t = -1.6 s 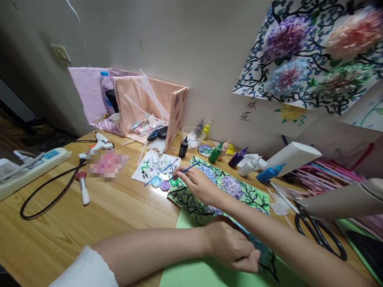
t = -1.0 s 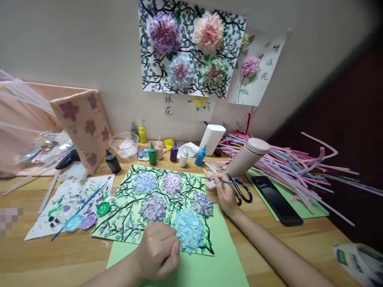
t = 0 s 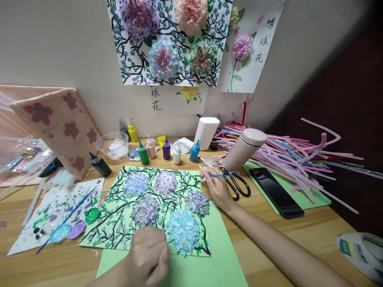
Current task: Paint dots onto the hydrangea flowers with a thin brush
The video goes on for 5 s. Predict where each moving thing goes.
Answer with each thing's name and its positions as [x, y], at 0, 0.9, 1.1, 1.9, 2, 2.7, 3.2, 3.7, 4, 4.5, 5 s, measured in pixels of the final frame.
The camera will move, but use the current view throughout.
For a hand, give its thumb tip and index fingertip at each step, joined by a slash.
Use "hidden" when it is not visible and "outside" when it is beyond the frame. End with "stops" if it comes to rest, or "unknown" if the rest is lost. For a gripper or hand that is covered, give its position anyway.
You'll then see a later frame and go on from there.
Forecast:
thin blue paintbrush: [216, 176] [216, 177] [217, 175] [214, 176] [214, 176] [216, 176] [216, 177] [126, 205] [69, 227] [118, 187] [228, 180]
left hand: [162, 247]/[158, 268] [163, 248]/[159, 270] [163, 248]/[160, 271] [163, 248]/[159, 271] [163, 249]/[158, 271] [164, 250]/[158, 271] [166, 250]/[158, 271] [178, 263]/[165, 275] [183, 268]/[165, 281] [177, 271]/[162, 281] [164, 257]/[159, 279]
right hand: [206, 174]/[202, 179] [207, 174]/[203, 179] [207, 174]/[203, 178] [206, 174]/[201, 179] [206, 174]/[202, 179] [207, 174]/[203, 178] [208, 175]/[204, 178] [111, 214]/[108, 218] [54, 241]/[59, 245] [101, 197]/[97, 202] [215, 176]/[213, 176]

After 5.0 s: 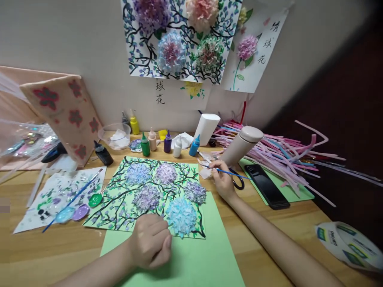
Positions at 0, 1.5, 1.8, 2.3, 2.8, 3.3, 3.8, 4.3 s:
thin blue paintbrush: [225, 172] [214, 175] [214, 175] [213, 175] [213, 175] [217, 176] [119, 193] [74, 206]
left hand: [165, 235]/[161, 253] [166, 236]/[162, 252] [166, 236]/[162, 252] [167, 235]/[163, 250] [166, 236]/[163, 251] [168, 237]/[163, 253] [177, 244]/[165, 254] [183, 247]/[168, 256]
right hand: [213, 168]/[211, 168] [204, 174]/[200, 175] [204, 174]/[200, 175] [204, 174]/[198, 176] [204, 173]/[199, 175] [206, 174]/[202, 175] [101, 201]/[96, 210] [60, 218]/[63, 226]

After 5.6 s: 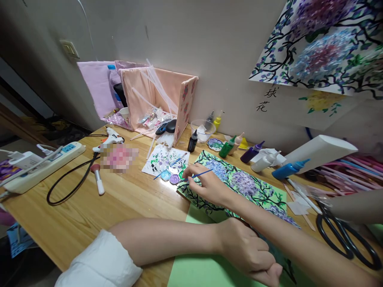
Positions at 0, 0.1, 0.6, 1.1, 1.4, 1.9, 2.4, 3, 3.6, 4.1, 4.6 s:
thin blue paintbrush: [197, 175] [197, 174] [282, 170] [347, 215] [336, 211] [329, 209] [330, 209] [327, 209] [335, 204] [189, 175] [187, 175]
left hand: [268, 266]/[252, 261] [269, 267]/[252, 262] [269, 262]/[251, 259] [265, 247]/[258, 258] [264, 245]/[260, 258] [263, 246]/[261, 260] [264, 247]/[260, 259] [269, 249]/[258, 258] [269, 254]/[252, 255] [264, 257]/[245, 253] [266, 258]/[247, 255]
right hand: [189, 179]/[184, 180] [190, 178]/[184, 179] [257, 166]/[245, 167] [323, 201]/[308, 203] [317, 199]/[303, 204] [316, 198]/[302, 203] [315, 199]/[302, 203] [314, 199]/[301, 203] [299, 190]/[285, 188] [181, 177]/[179, 181] [181, 176]/[180, 181]

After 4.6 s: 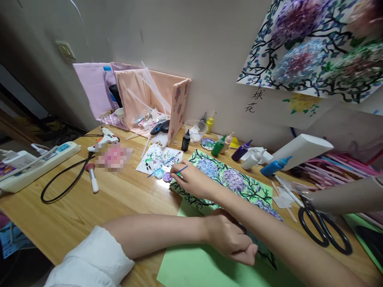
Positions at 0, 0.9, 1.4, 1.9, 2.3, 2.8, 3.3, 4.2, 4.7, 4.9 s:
thin blue paintbrush: [178, 172] [319, 207] [311, 202] [313, 203] [312, 202] [312, 203] [312, 203] [318, 206] [312, 203] [312, 203]
left hand: [249, 247]/[233, 245] [247, 230]/[242, 243] stops
right hand: [173, 173]/[171, 178] [301, 196]/[292, 195] stops

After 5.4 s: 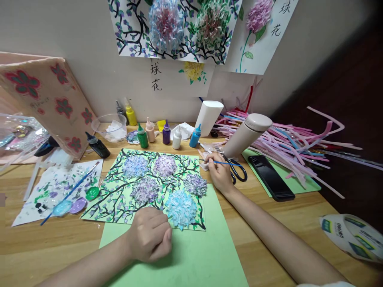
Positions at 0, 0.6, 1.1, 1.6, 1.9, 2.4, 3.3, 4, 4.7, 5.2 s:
thin blue paintbrush: [217, 162] [219, 163] [219, 163] [214, 168] [93, 197] [79, 195] [225, 168] [220, 167] stops
left hand: [167, 227]/[162, 244] [167, 228]/[162, 244] [167, 228]/[161, 244] [173, 234]/[162, 244] [180, 238]/[164, 247] [182, 239]/[167, 247] [164, 226]/[160, 243] stops
right hand: [210, 159]/[207, 164] [208, 160]/[204, 166] [209, 160]/[205, 166] [193, 164]/[187, 162] [80, 206]/[75, 211] [63, 212]/[62, 217] [213, 164]/[210, 166] stops

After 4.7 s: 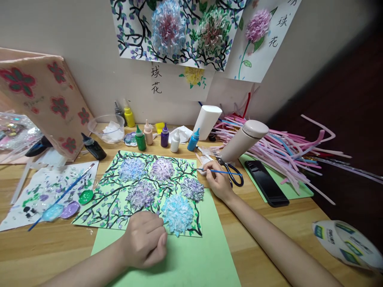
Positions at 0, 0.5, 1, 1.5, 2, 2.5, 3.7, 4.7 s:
thin blue paintbrush: [217, 171] [217, 172] [217, 173] [227, 176] [59, 201] [50, 203] [223, 174] [219, 174]
left hand: [161, 232]/[157, 251] [161, 232]/[157, 250] [162, 232]/[156, 250] [165, 240]/[157, 254] [177, 252]/[159, 261] [182, 250]/[161, 259] [163, 235]/[156, 253] [162, 234]/[158, 253]
right hand: [208, 170]/[206, 172] [208, 169]/[205, 171] [207, 170]/[204, 173] [209, 169]/[204, 171] [30, 213]/[46, 224] [30, 210]/[49, 219] [212, 170]/[209, 171] [208, 172]/[205, 174]

